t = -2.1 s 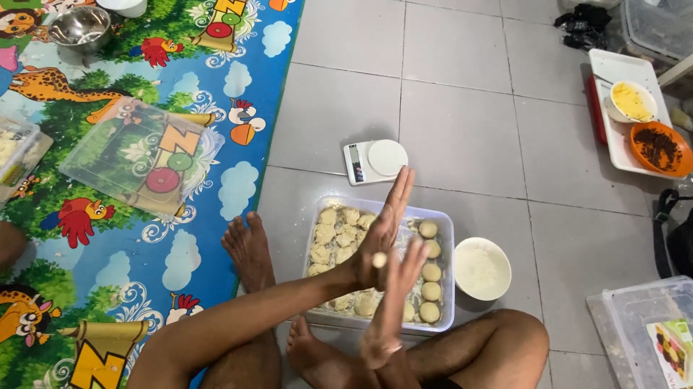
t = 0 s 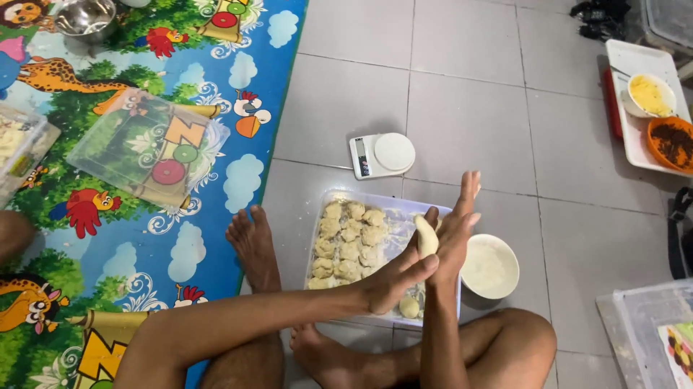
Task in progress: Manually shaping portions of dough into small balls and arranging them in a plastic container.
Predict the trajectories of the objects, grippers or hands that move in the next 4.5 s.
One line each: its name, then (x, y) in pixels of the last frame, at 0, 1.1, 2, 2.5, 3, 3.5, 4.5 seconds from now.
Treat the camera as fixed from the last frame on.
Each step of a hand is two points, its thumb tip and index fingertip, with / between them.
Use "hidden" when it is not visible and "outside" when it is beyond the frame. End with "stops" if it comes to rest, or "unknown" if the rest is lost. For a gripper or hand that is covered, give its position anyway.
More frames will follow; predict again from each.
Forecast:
pale dough piece: (427, 239) (390, 247) (407, 267) (415, 289) (424, 281) (437, 267) (401, 247)
left hand: (434, 254)/(444, 211) (387, 188)/(401, 195) (440, 242)/(447, 238) (456, 255)/(462, 246) (456, 241)/(467, 234) (446, 247)/(457, 229) (399, 199)/(419, 180)
right hand: (472, 215)/(471, 175) (419, 264)/(415, 247) (443, 237)/(425, 229) (444, 254)/(428, 239) (461, 252)/(441, 235) (482, 243)/(461, 216) (434, 251)/(422, 197)

